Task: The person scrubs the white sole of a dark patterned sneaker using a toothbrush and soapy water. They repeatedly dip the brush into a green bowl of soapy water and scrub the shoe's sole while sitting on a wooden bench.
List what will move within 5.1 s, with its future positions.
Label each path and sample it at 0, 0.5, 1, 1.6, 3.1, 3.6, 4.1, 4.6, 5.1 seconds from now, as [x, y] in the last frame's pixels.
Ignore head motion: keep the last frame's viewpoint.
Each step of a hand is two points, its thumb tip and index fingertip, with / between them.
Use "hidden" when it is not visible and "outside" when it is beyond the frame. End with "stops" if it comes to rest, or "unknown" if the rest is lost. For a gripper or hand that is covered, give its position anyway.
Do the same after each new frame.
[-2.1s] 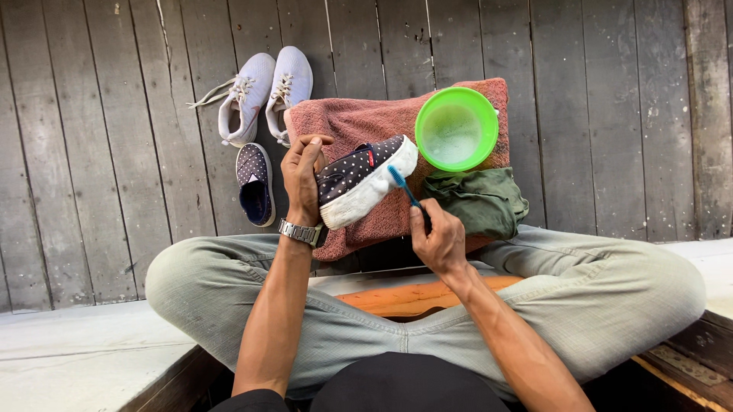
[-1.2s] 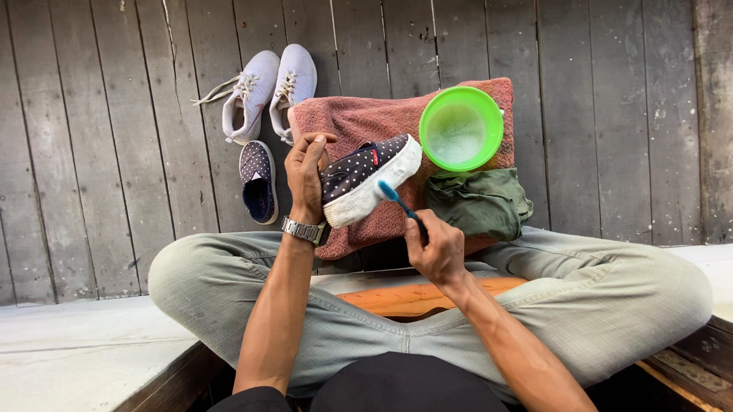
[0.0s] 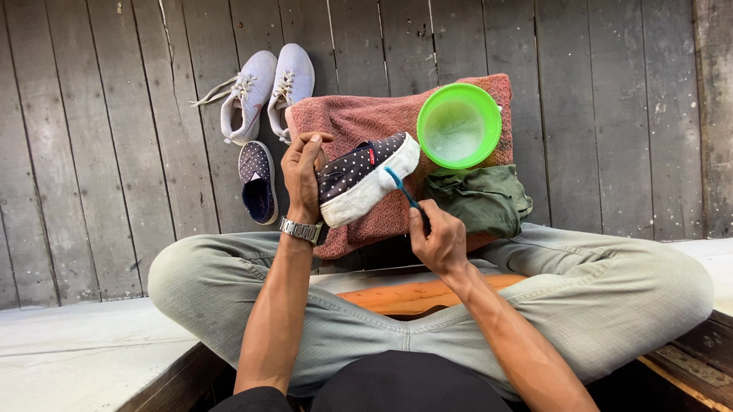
blue toothbrush: [408, 195] [416, 188] [420, 180] [420, 180] [425, 179] [419, 178] [415, 180] [419, 171] [407, 180]
left hand: [315, 137]/[327, 136] [318, 137]/[329, 136] [317, 137]/[328, 136] [315, 136]/[327, 134] [315, 135]/[327, 134] [315, 132]/[327, 132] [313, 135]/[326, 134] [306, 141]/[315, 137] [305, 138]/[312, 132]
right hand: [419, 205]/[416, 214] [422, 204]/[422, 211] [425, 200]/[424, 208] [426, 198]/[425, 207] [430, 196]/[426, 205] [427, 195]/[425, 201] [424, 195]/[423, 200] [422, 190]/[423, 194] [414, 195]/[418, 198]

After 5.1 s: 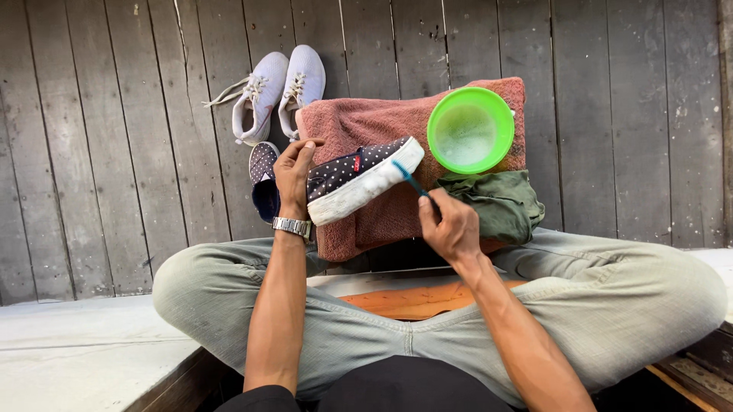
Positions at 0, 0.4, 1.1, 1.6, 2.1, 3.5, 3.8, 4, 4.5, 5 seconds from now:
blue toothbrush: [416, 185] [425, 178] [424, 176] [438, 165] [422, 172] [434, 167] [427, 172] stops
right hand: [423, 200]/[427, 204] [431, 194]/[430, 203] [429, 195]/[429, 203] [441, 182]/[438, 191] [431, 188]/[432, 195] [441, 181]/[441, 190] [435, 183]/[435, 192] stops

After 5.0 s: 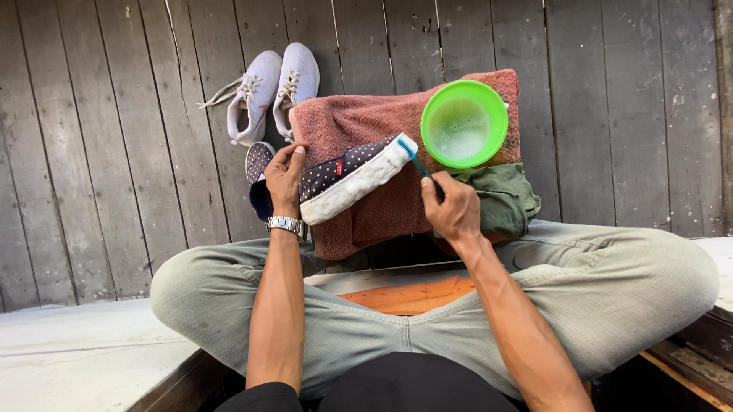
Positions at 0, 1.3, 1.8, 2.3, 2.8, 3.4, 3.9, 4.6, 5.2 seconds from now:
dark polka-dot sneaker: [355, 179] [356, 178] [359, 177] [360, 176] [359, 189] [358, 185] [362, 183] [365, 184] [370, 185]
blue toothbrush: [419, 166] [412, 173] [419, 175] [427, 168] [426, 177] [414, 189] [420, 181] [389, 224] [381, 227]
left hand: [301, 148]/[303, 141] [301, 147]/[304, 140] [301, 145]/[305, 138] [302, 147]/[307, 140] [308, 145]/[320, 142] [307, 137]/[319, 132] [311, 139]/[322, 133] [317, 142]/[328, 138] [321, 141]/[333, 135]
right hand: [428, 180]/[430, 186] [424, 184]/[427, 191] [429, 187]/[430, 195] [434, 184]/[432, 193] [436, 188]/[432, 201] [424, 199]/[425, 207] [427, 200]/[421, 210] [397, 237]/[396, 244] [396, 244]/[400, 246]

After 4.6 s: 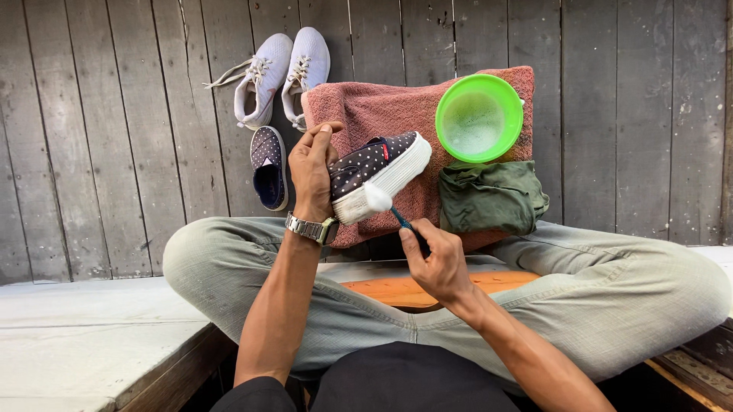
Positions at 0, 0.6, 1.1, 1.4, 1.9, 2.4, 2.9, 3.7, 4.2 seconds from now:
dark polka-dot sneaker: [377, 175] [381, 176] [384, 176] [373, 172] [359, 169] [367, 171] stops
blue toothbrush: [399, 216] [391, 219] [378, 237] [449, 177] [426, 168] [399, 195] [540, 104] [536, 114] [540, 124]
left hand: [330, 129]/[341, 125] [335, 128]/[347, 123] [337, 129]/[348, 124] [323, 131]/[335, 125] [311, 137]/[321, 133] [318, 140]/[327, 133] stops
right hand: [406, 229]/[404, 237] [405, 236]/[409, 239] [397, 248]/[401, 248] [450, 197]/[437, 209] [427, 183]/[416, 199] [397, 208]/[393, 223] [544, 134]/[523, 141] [542, 129]/[540, 134] [542, 146]/[552, 145]

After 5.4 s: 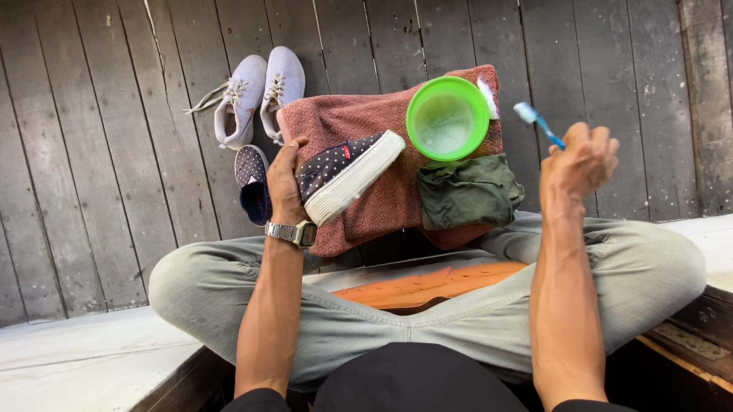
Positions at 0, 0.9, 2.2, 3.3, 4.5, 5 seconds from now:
blue toothbrush: [547, 130] [452, 141] [397, 199] [402, 196] [409, 182] [417, 172]
left hand: [296, 143]/[307, 138] [299, 142]/[308, 137] [305, 143]/[314, 136] [318, 137]/[326, 130] [310, 138]/[318, 131] [306, 139]/[317, 133]
right hand: [559, 147]/[569, 143] [472, 149]/[474, 148] [416, 212]/[419, 212] [419, 210]/[424, 217] [422, 194]/[423, 197] [427, 188]/[426, 192]

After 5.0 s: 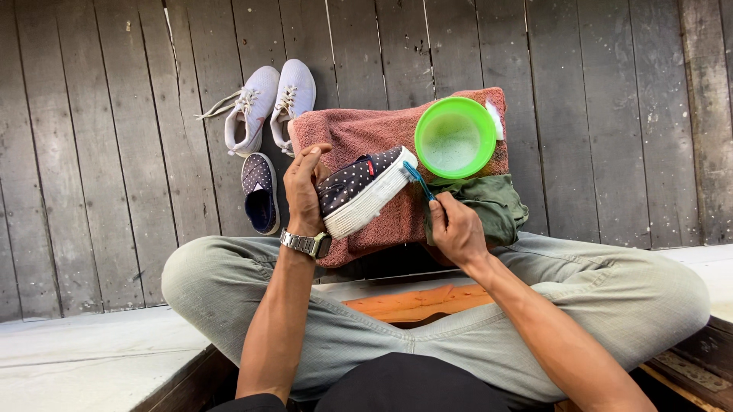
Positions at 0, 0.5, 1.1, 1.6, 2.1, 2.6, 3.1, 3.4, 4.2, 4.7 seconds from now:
blue toothbrush: [425, 188] [419, 199] [422, 195] [426, 187] [420, 196] [417, 201] [428, 184] [428, 184] [430, 174] [421, 188]
right hand: [434, 204]/[433, 207] [427, 210]/[429, 210] [428, 208]/[429, 210] [434, 204]/[435, 206] [429, 204]/[431, 209] [425, 208]/[426, 210] [434, 201]/[435, 205] [434, 201]/[435, 206] [441, 188]/[441, 201] [431, 201]/[433, 207]

